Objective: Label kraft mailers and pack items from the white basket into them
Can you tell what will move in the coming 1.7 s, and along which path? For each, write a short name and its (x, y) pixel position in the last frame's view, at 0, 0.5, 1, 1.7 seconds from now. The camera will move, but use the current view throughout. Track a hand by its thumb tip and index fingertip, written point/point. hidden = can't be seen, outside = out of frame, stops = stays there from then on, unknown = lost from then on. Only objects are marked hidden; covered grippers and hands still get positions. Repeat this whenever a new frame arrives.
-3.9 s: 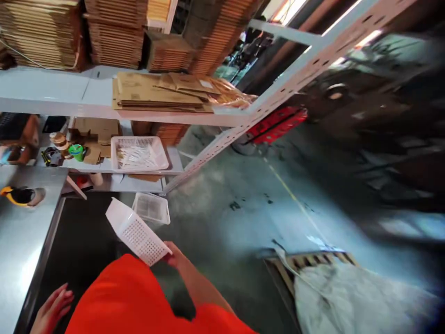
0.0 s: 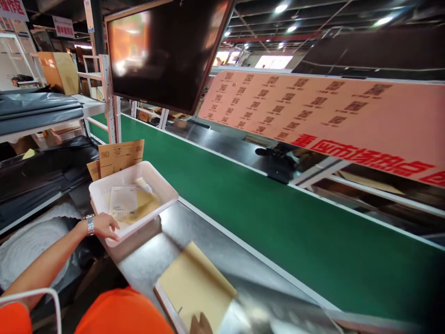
white plastic order basket: (133, 199) (133, 201) (133, 202) (125, 186)
cream envelope printed 'beauty': (143, 204) (143, 204) (147, 208) (177, 214)
left hand: (115, 236)/(118, 230) (136, 240)/(134, 233) (140, 238)/(137, 234) (154, 218)/(151, 199)

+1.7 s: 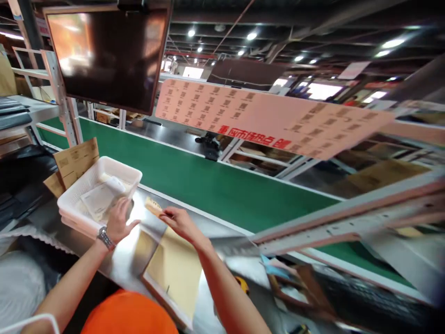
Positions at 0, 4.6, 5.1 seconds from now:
cream envelope printed 'beauty': (156, 208) (168, 274) (166, 270)
white printed card: (97, 199) (108, 201) (103, 188)
left hand: (135, 218)/(129, 199) (112, 197)/(106, 189) (105, 184)/(97, 182)
right hand: (162, 211)/(164, 216) (186, 297)/(194, 299) (186, 277)/(191, 275)

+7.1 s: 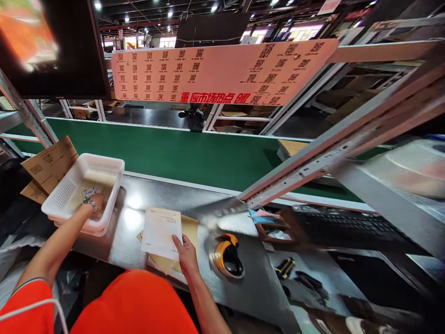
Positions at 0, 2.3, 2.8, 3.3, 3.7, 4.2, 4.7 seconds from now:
cream envelope printed 'beauty': (160, 260) (160, 260) (164, 241) (161, 239) (159, 237) stops
white printed card: (161, 232) (173, 269) (184, 274) (177, 275) (171, 274) stops
small clear product packet: hidden (179, 246) (197, 259) (192, 265) (185, 263) (186, 267) (182, 266)
left hand: (101, 205)/(101, 205) (177, 260)/(175, 257) (171, 252)/(167, 250) (168, 261)/(164, 260) (164, 261)/(164, 260) (167, 267)/(163, 260) (162, 255)/(163, 258)
right hand: (173, 234)/(173, 233) (177, 286)/(189, 243) (196, 276)/(201, 257) (191, 280)/(195, 262) (185, 276)/(189, 262) (189, 285)/(193, 267) (183, 282)/(185, 265)

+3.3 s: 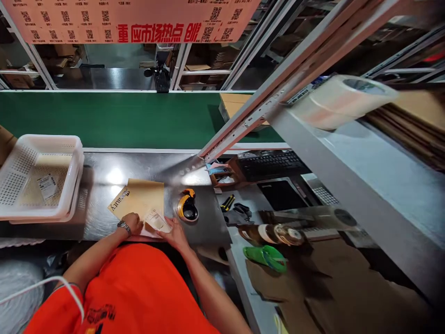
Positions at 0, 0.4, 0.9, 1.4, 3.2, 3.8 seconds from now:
cream envelope printed 'beauty': (128, 209) (125, 207) (122, 208) (123, 207) (94, 222) (82, 227)
left hand: (141, 222)/(138, 223) (138, 223)/(138, 222) (141, 227)/(137, 222) (136, 219)/(137, 221) (123, 225)/(124, 224) (115, 214)/(121, 220)
right hand: (159, 232)/(163, 217) (154, 231)/(158, 218) (158, 236)/(162, 221) (153, 235)/(156, 221) (141, 236)/(142, 225) (139, 215)/(143, 214)

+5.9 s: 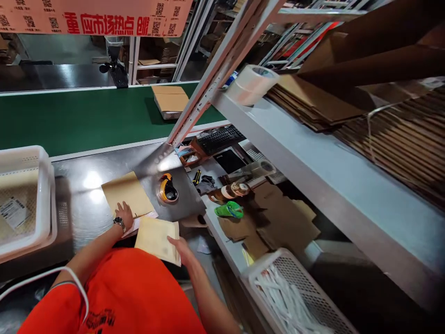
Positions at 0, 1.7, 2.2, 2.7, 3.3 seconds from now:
kraft mailer: (128, 199) (113, 202) (114, 200) (115, 202) (118, 203)
left hand: (129, 218)/(127, 206) (123, 220)/(128, 208) (115, 216)/(122, 202) (121, 221)/(129, 204) (129, 227)/(135, 206)
right hand: (167, 236)/(166, 237) (169, 218)/(167, 219) unknown

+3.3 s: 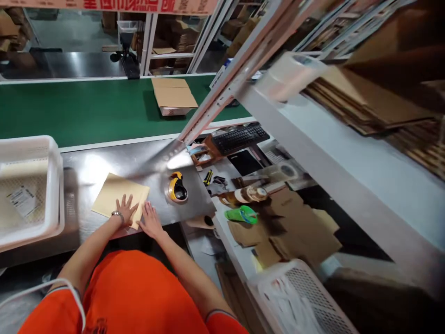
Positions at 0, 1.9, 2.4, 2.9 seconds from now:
kraft mailer: (120, 199) (132, 190) (133, 198) (133, 198)
white shipping label: (23, 199) (34, 203) (109, 193) (133, 196)
left hand: (131, 224)/(138, 204) (35, 206)/(33, 205) (104, 200)/(106, 188) unknown
right hand: (139, 222)/(142, 205) (141, 211)/(145, 202) (118, 201)/(117, 193) (146, 203)/(140, 203)

